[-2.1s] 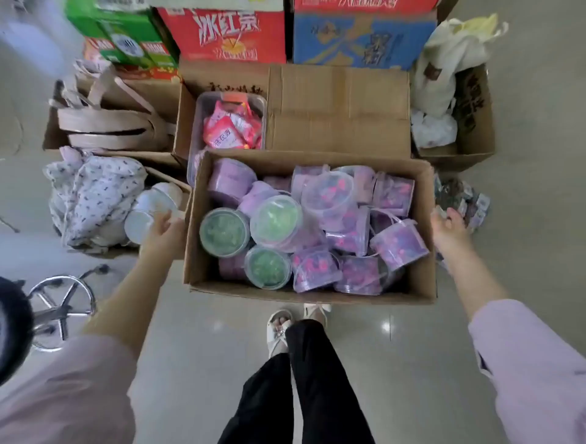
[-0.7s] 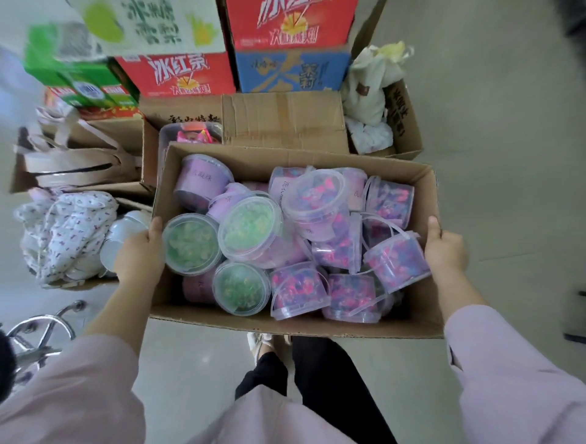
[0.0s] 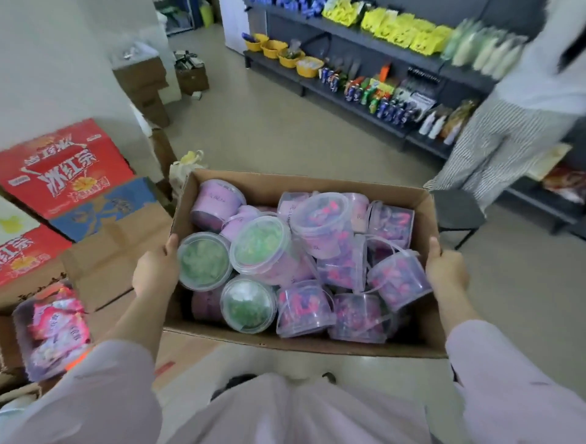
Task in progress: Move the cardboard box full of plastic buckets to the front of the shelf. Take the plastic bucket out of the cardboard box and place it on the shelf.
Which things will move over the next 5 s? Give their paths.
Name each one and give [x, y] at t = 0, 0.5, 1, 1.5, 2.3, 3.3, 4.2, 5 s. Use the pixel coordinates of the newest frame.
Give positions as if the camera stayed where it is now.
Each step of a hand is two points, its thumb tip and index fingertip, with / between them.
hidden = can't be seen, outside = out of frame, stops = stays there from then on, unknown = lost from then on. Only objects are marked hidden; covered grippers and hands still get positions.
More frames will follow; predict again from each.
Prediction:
open cardboard box: [307, 264] [484, 281] outside outside outside outside outside outside
plastic bucket of green pods: [204, 262] [404, 229] outside outside outside outside outside outside
plastic bucket of green pods: [265, 250] [453, 245] outside outside outside outside outside outside
plastic bucket of pink and blue pods: [217, 204] [421, 197] outside outside outside outside outside outside
plastic bucket of green pods: [248, 305] [409, 283] outside outside outside outside outside outside
plastic bucket of pink and blue pods: [241, 222] [444, 217] outside outside outside outside outside hidden
plastic bucket of pink and blue pods: [294, 204] [500, 226] outside outside outside outside outside hidden
plastic bucket of pink and blue pods: [322, 224] [528, 253] outside outside outside outside outside outside
left hand: [172, 236]/[168, 256] [387, 200]/[370, 214] outside/[578, 225] outside outside outside outside outside
right hand: [436, 237]/[434, 260] outside outside outside outside outside outside outside

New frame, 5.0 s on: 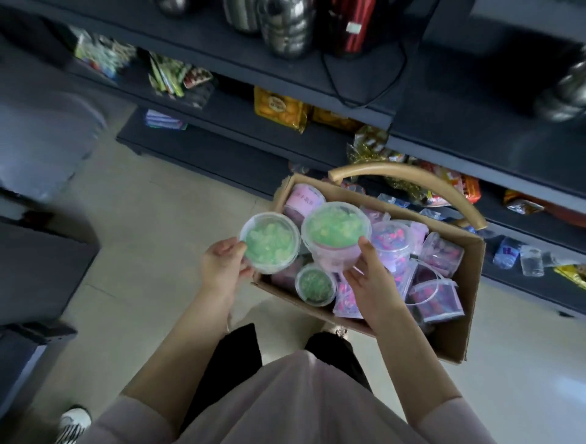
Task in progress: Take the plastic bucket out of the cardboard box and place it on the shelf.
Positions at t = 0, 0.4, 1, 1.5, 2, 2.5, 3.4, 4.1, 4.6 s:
plastic bucket of green pods: [270, 244] [31, 159] outside outside outside outside outside outside hidden
plastic bucket of green pods: [336, 235] [147, 130] outside outside outside outside outside outside outside
left hand: [242, 244]/[241, 241] outside outside outside outside outside outside outside outside
right hand: [357, 239]/[351, 244] [174, 131]/[189, 139] outside outside outside outside outside outside outside

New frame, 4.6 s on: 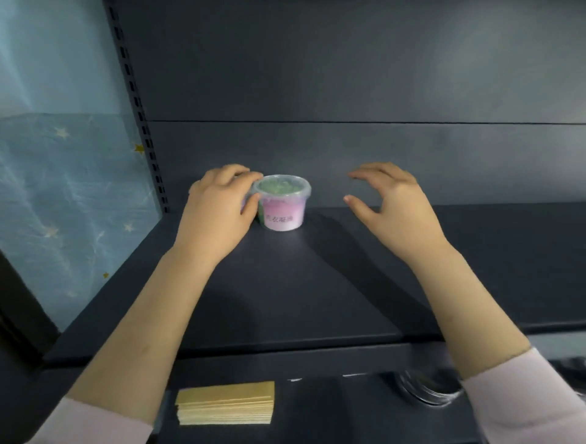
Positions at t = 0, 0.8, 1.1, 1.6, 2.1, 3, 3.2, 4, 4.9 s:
plastic bucket of pink and blue pods: hidden outside outside outside outside outside outside outside [307, 245]
plastic bucket of green pods: hidden outside outside outside outside outside outside outside [360, 220]
left hand: [252, 194]/[256, 175] outside outside outside outside outside outside outside [313, 253]/[297, 217]
right hand: [349, 196]/[351, 175] outside outside outside outside outside outside outside [373, 220]/[368, 199]

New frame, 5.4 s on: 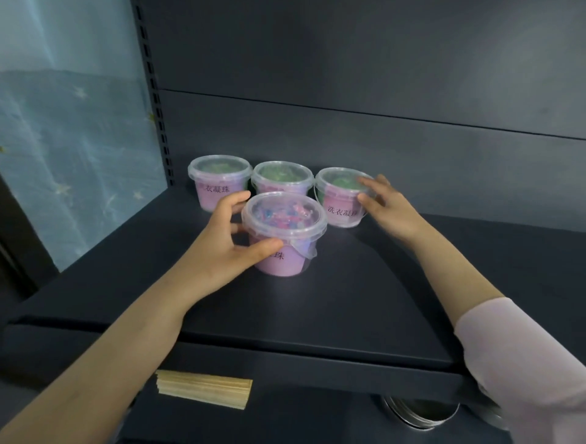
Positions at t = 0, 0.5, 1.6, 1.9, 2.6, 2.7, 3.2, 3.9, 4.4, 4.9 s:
plastic bucket of pink and blue pods: [283, 233] [372, 240] [481, 213] [486, 210] stops
left hand: [280, 244]/[255, 189] [340, 233]/[344, 219] [392, 226]/[388, 195] [503, 351]/[500, 312] outside outside outside outside outside outside
right hand: [358, 198]/[356, 180] [407, 252]/[402, 233] [543, 231]/[541, 214] outside unknown

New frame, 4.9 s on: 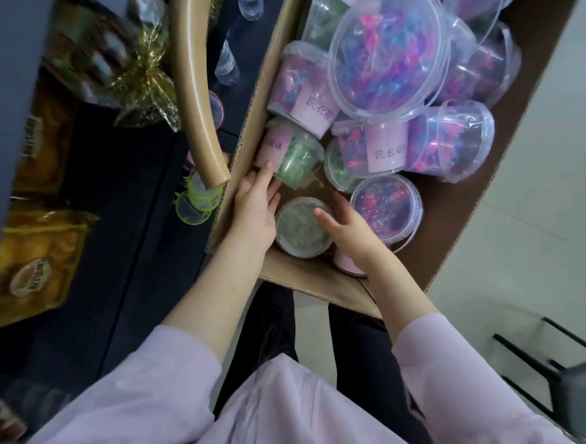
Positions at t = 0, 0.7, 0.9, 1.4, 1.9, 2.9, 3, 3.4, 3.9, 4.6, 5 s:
plastic bucket of green pods: [289, 154] [287, 157] [300, 164] [275, 327] hidden hidden hidden hidden hidden hidden hidden
plastic bucket of green pods: [304, 228] [304, 224] [325, 240] [428, 252] hidden hidden hidden hidden hidden hidden hidden
left hand: [272, 166]/[268, 163] [285, 155]/[278, 162] [289, 164]/[291, 168] [250, 303]/[253, 287] unknown
right hand: [313, 209]/[328, 191] [322, 220]/[329, 213] [347, 235]/[351, 231] [481, 264]/[477, 251] unknown

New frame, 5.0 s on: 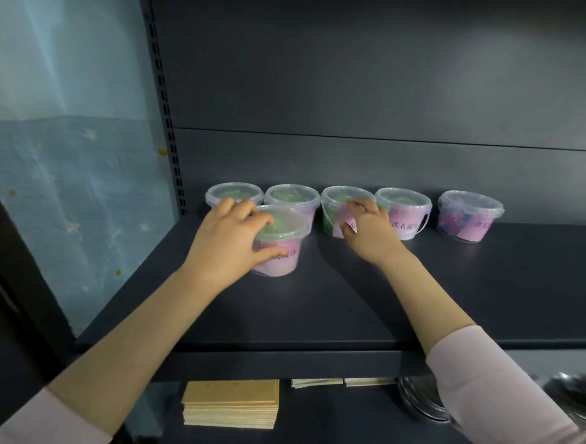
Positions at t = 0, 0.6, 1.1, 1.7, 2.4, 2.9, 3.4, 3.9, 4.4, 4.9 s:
plastic bucket of green pods: [277, 240] [279, 241] hidden hidden hidden hidden hidden [397, 266] [397, 266] hidden
left hand: [284, 254]/[267, 226] [300, 242]/[282, 212] outside outside outside outside outside outside outside [571, 245]/[540, 204]
right hand: [345, 225]/[348, 202] [367, 226]/[370, 201] outside outside outside outside outside outside outside outside

